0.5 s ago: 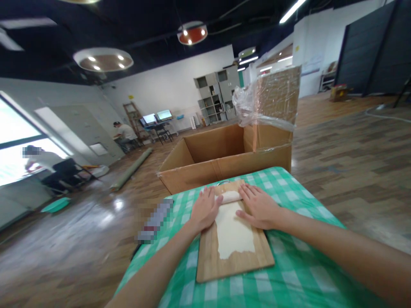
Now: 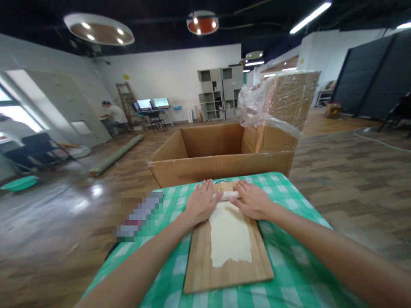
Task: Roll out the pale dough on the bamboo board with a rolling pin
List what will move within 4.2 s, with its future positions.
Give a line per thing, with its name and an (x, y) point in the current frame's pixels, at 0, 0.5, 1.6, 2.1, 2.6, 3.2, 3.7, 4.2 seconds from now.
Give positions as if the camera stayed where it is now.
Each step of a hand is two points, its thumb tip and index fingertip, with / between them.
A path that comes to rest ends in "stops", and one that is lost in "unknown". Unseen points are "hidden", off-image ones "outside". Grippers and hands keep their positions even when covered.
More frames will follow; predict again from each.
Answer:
wooden rolling pin: (227, 196) (224, 190) (227, 190) (226, 198) (225, 195) (225, 207) (221, 196) (223, 213)
left hand: (220, 194)/(214, 183) (221, 184)/(218, 178) (224, 185)/(214, 178) (228, 211)/(215, 192) (223, 195)/(217, 188) (227, 236)/(216, 205) (221, 201)/(213, 189) (227, 250)/(218, 213)
right hand: (231, 200)/(235, 187) (228, 183)/(232, 179) (230, 184)/(232, 177) (238, 214)/(239, 191) (232, 196)/(234, 184) (245, 223)/(240, 199) (228, 186)/(230, 179) (240, 231)/(238, 198)

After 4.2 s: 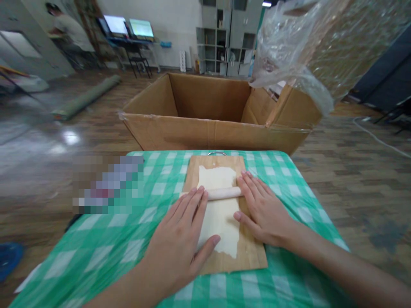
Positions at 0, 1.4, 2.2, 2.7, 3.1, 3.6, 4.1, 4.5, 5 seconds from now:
wooden rolling pin: (217, 194) (220, 192) (221, 181) (215, 192) (203, 194) (202, 178) (200, 186) (203, 170) (202, 193)
left hand: (218, 237)/(211, 196) (215, 217)/(211, 186) (210, 180)/(209, 164) (196, 200)/(200, 194) (191, 189)/(189, 173) (194, 170)/(193, 159) (196, 186)/(186, 169) (195, 157)/(187, 146) (202, 211)/(188, 182)
right hand: (234, 215)/(237, 179) (235, 214)/(234, 179) (231, 190)/(234, 164) (236, 191)/(237, 176) (213, 194)/(216, 168) (210, 170)/(217, 153) (208, 185)/(216, 162) (206, 158)/(211, 145) (211, 204)/(217, 170)

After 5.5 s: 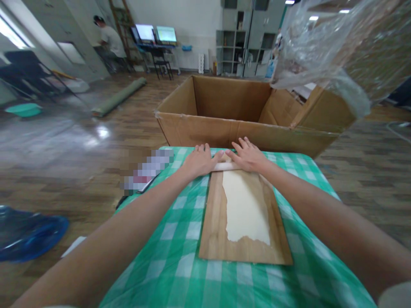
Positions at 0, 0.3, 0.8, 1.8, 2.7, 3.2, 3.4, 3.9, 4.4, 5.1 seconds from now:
wooden rolling pin: (225, 166) (225, 179) (229, 183) (233, 189) (233, 181) (236, 201) (236, 198) (234, 172) (238, 190) (235, 169)
left hand: (221, 158)/(211, 146) (224, 179)/(213, 161) (226, 192)/(219, 168) (227, 210)/(223, 179) (228, 189)/(221, 168) (211, 210)/(216, 197) (217, 204)/(220, 196) (229, 163)/(223, 149) (236, 207)/(225, 177) (236, 163)/(225, 148)
right hand: (227, 157)/(232, 144) (231, 180)/(239, 158) (237, 198)/(243, 170) (243, 219)/(249, 181) (242, 194)/(250, 168) (261, 233)/(260, 199) (259, 221)/(259, 192) (245, 166)/(247, 156) (251, 218)/(257, 179) (241, 163)/(247, 153)

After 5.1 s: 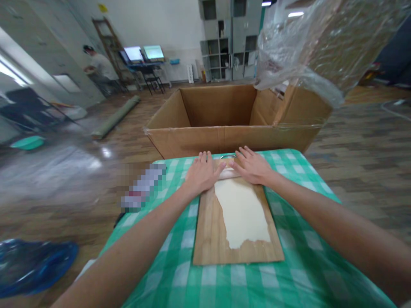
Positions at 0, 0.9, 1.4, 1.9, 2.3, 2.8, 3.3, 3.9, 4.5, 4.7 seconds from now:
wooden rolling pin: (226, 174) (231, 185) (230, 180) (234, 196) (227, 172) (236, 200) (230, 180) (237, 206) (220, 187) (224, 195)
left hand: (225, 168)/(214, 154) (229, 184)/(224, 165) (228, 178)/(217, 162) (230, 218)/(223, 187) (223, 169)/(217, 158) (240, 228)/(225, 196) (221, 179)/(218, 174) (217, 228)/(220, 211) (212, 181)/(206, 169) (218, 193)/(210, 181)
right hand: (230, 167)/(236, 156) (238, 183)/(243, 166) (238, 182)/(243, 161) (250, 223)/(251, 186) (231, 164)/(235, 156) (256, 227)/(255, 188) (241, 181)/(241, 164) (257, 195)/(249, 179) (225, 174)/(226, 165) (231, 189)/(232, 167)

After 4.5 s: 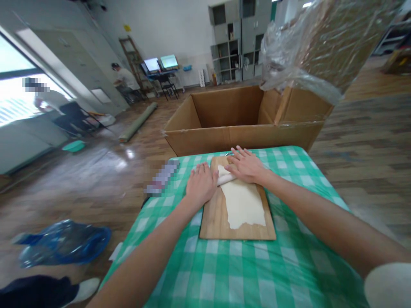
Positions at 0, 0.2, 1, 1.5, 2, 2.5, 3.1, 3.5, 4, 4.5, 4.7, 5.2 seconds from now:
wooden rolling pin: (223, 179) (226, 185) (226, 177) (228, 185) (226, 199) (224, 177) (226, 199) (228, 192) (229, 181) (228, 203) (231, 188) (230, 181)
left hand: (216, 173)/(212, 163) (221, 183)/(215, 173) (223, 170)/(220, 161) (224, 186)/(216, 169) (230, 226)/(219, 192) (222, 172)/(220, 160) (230, 227)/(218, 192) (228, 201)/(221, 179) (225, 177)/(219, 166) (239, 230)/(227, 197) (232, 194)/(221, 174) (229, 176)/(216, 164)
right hand: (227, 167)/(230, 160) (232, 180)/(234, 161) (230, 171)/(231, 154) (232, 197)/(237, 169) (242, 233)/(241, 193) (228, 172)/(231, 158) (236, 234)/(239, 191) (238, 203)/(237, 178) (233, 173)/(235, 161) (255, 234)/(250, 197) (243, 194)/(243, 173) (237, 175)/(239, 159)

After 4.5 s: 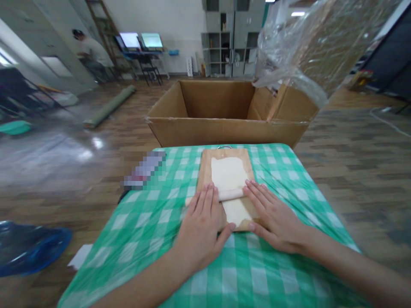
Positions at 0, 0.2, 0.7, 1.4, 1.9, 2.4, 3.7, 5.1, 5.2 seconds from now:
wooden rolling pin: (221, 196) (223, 182) (222, 175) (226, 181) (226, 168) (223, 189) (229, 210) (225, 190) (225, 184)
pale dough sheet: (231, 187) (231, 187) (231, 187) (231, 187) (231, 187) (231, 187) (235, 190) (228, 177) (228, 177)
left hand: (232, 223)/(220, 190) (225, 188)/(214, 168) (222, 170)/(207, 157) (228, 185)/(222, 165) (225, 163)/(214, 150) (238, 221)/(228, 188) (217, 168)/(216, 160) (217, 194)/(207, 175) (220, 187)/(210, 170)
right hand: (247, 225)/(243, 190) (236, 188)/(235, 167) (230, 169)/(231, 153) (241, 186)/(241, 165) (234, 159)/(231, 151) (254, 223)/(250, 186) (263, 210)/(256, 208) (244, 201)/(240, 179) (241, 191)/(237, 172)

